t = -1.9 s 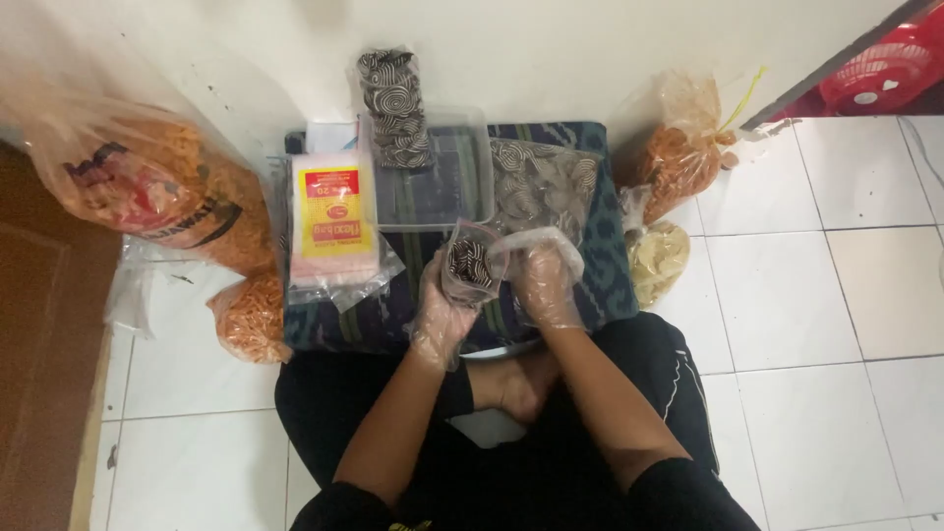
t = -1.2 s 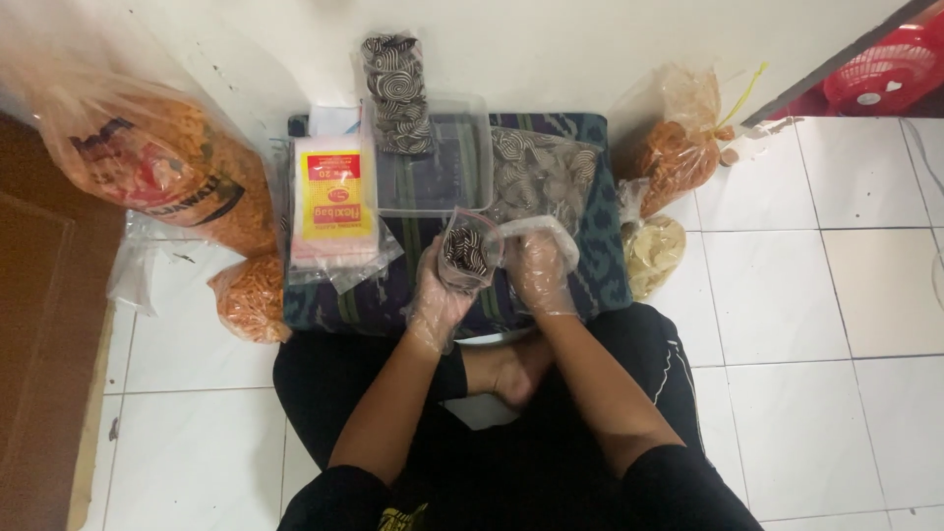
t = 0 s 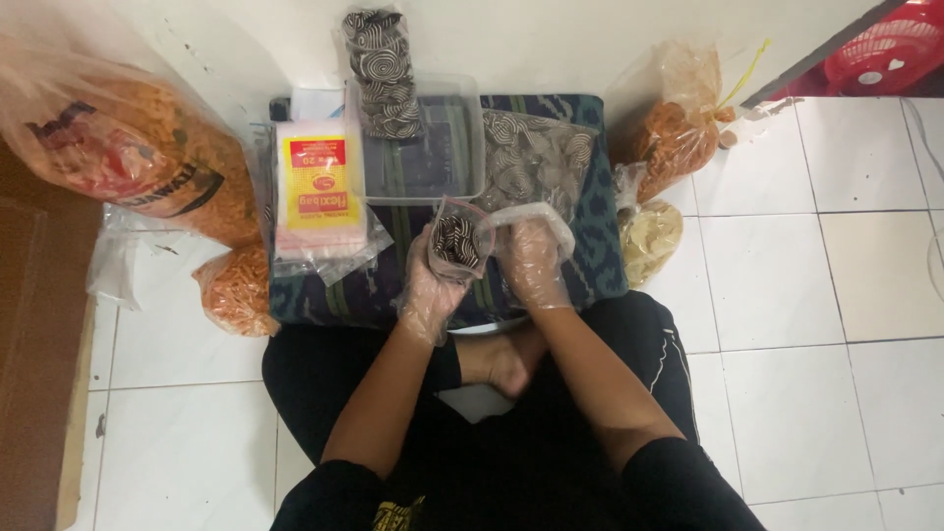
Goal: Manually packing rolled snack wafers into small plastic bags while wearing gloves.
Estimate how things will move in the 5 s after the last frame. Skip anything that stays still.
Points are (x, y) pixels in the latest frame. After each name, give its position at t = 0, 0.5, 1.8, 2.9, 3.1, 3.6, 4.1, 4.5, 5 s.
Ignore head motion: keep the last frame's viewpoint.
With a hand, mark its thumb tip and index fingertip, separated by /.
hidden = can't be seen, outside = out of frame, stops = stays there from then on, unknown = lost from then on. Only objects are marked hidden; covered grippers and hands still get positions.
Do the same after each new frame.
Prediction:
right hand: (501, 222)/(502, 225) (491, 223)/(500, 223) (511, 229)/(514, 234) (512, 230)/(516, 229) (510, 228)/(508, 224) (515, 220)/(515, 208) (519, 209)/(518, 205) (489, 231)/(497, 202) (498, 235)/(503, 225)

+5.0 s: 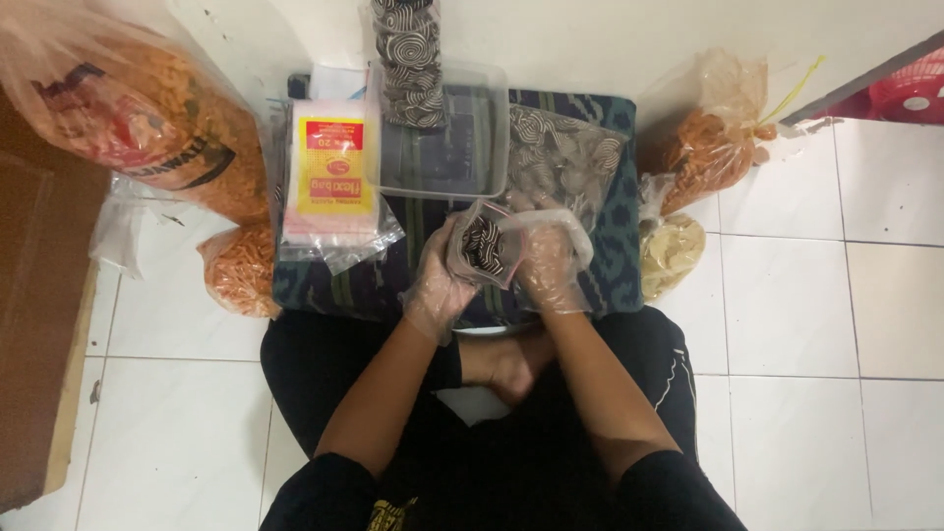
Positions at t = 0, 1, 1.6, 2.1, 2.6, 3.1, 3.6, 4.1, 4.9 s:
right hand: (516, 238)/(522, 228) (546, 229)/(550, 237) (560, 248)/(564, 252) (561, 254)/(567, 256) (524, 236)/(537, 237) (522, 233)/(533, 232) (518, 227)/(528, 225) stops

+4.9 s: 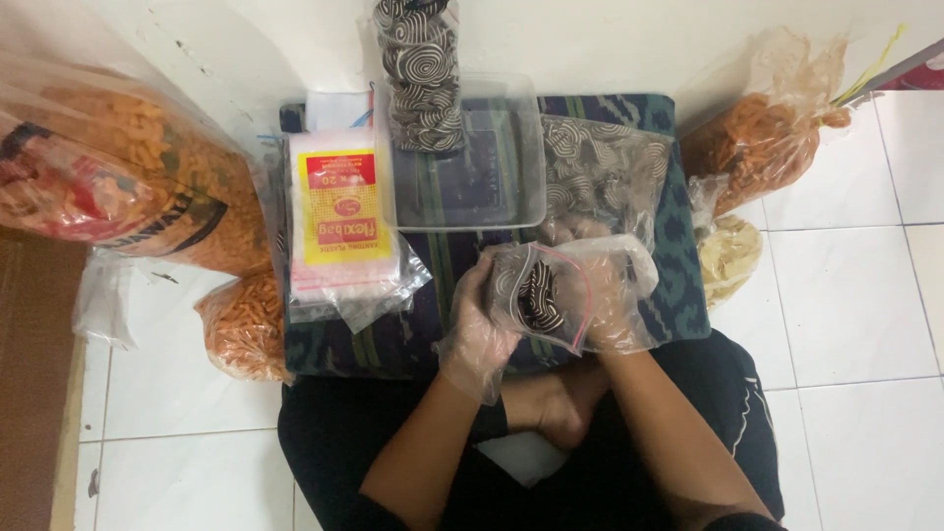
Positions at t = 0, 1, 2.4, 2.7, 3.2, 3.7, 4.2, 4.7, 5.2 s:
small clear zip bag of spiral wafers: (534, 295) (532, 293) (531, 292) (523, 288) (511, 290) (505, 305) (518, 294) (511, 298) (504, 299)
left hand: (489, 248)/(499, 254) (486, 242)/(496, 251) (487, 250)/(498, 257) (483, 251)/(494, 257) (490, 248)/(506, 255) (481, 259)/(500, 270) (484, 253)/(502, 260) (491, 255)/(503, 272) (482, 263)/(493, 277)
right hand: (545, 255)/(552, 248) (546, 258)/(549, 249) (544, 249)/(560, 238) (542, 253)/(559, 243) (557, 251)/(558, 242) (546, 243)/(547, 233) (542, 244)/(548, 235) stops

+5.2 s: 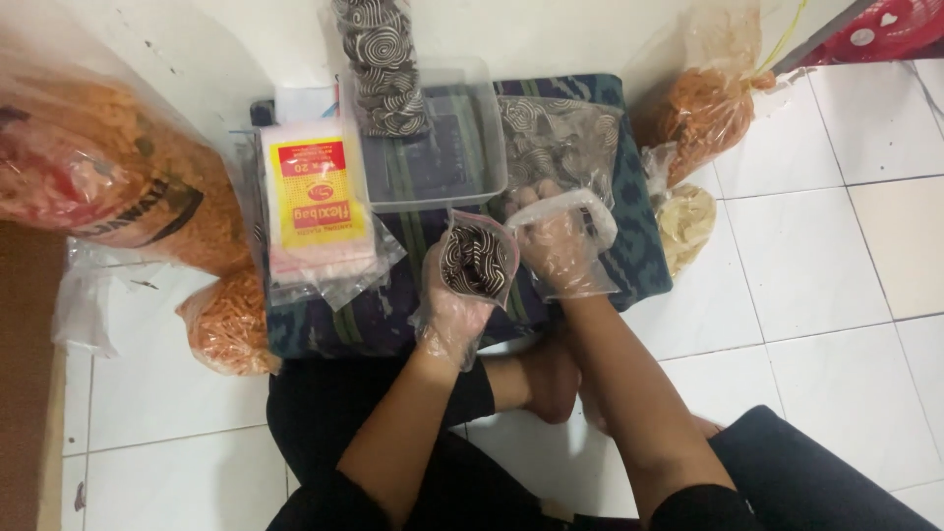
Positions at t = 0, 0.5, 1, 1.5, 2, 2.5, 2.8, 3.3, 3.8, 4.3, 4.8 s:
small clear zip bag of spiral wafers: (475, 258) (462, 269) (469, 265) (478, 270) (472, 271) (504, 249) (507, 250) (513, 240) (521, 239) (528, 240) (534, 245)
dark spiral wafer: hidden hidden hidden hidden hidden hidden hidden hidden hidden (583, 207) (581, 226)
left hand: (452, 225)/(463, 237) (435, 247)/(466, 244) (444, 238)/(467, 241) (443, 263)/(460, 234) (456, 236)/(480, 231) (474, 219)/(485, 229) (483, 216)/(494, 226) (484, 207)/(501, 216) stops
right hand: (507, 211)/(523, 207) (507, 211)/(517, 195) (509, 207)/(519, 209) (508, 204)/(519, 204) (507, 198)/(518, 198) (500, 193)/(510, 193) (497, 193)/(506, 191) (502, 188)/(511, 185) (522, 180)/(529, 178) (571, 211)/(578, 207) (596, 228)/(597, 212)

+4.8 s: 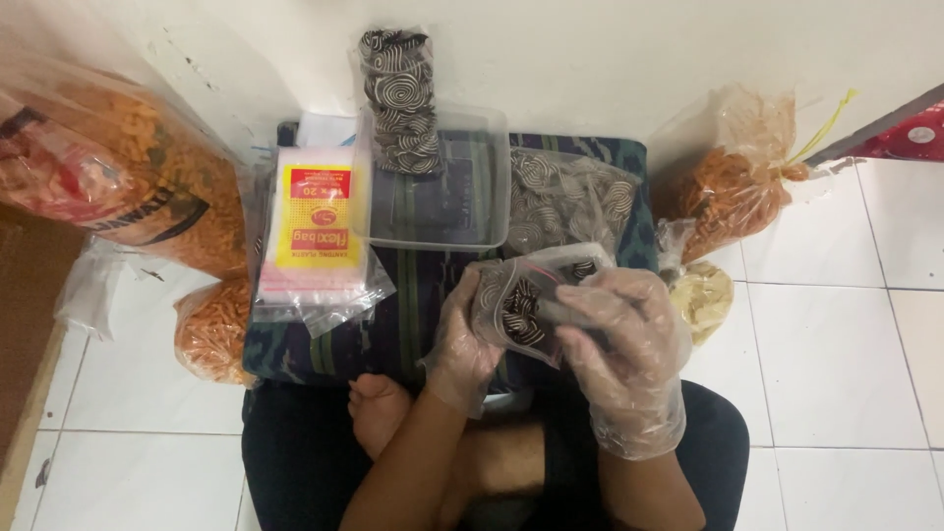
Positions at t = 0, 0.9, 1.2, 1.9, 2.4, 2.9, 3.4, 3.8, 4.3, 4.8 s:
right hand: (565, 318)/(570, 301) (525, 265)/(529, 266) (520, 255)/(522, 254) (516, 257)/(521, 246) (516, 258)/(530, 245) (533, 244)/(551, 232) (534, 266)/(542, 254) (535, 263)/(552, 250) (529, 243)/(551, 231) (530, 251)/(547, 232)

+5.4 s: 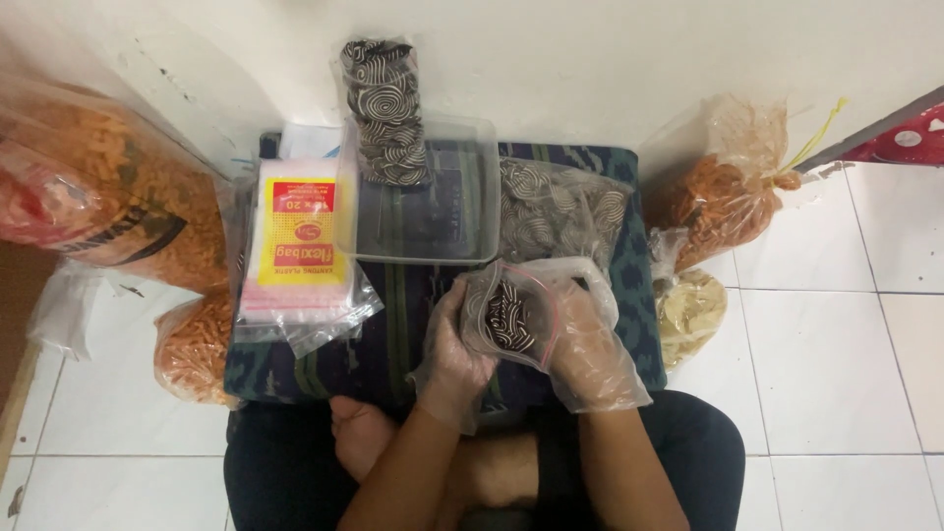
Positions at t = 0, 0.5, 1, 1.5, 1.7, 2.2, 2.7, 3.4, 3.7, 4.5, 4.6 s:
dark spiral wafer: hidden (565, 298) (549, 322) hidden hidden hidden hidden hidden hidden hidden hidden
right hand: (515, 273)/(520, 246) (568, 296)/(583, 286) (576, 330)/(569, 319) (587, 295)/(570, 302) (540, 309)/(548, 329) (535, 302)/(501, 270) (536, 302)/(502, 259) (536, 315)/(537, 302) (535, 313)/(543, 312) (568, 306)/(565, 293) (589, 321)/(592, 310)

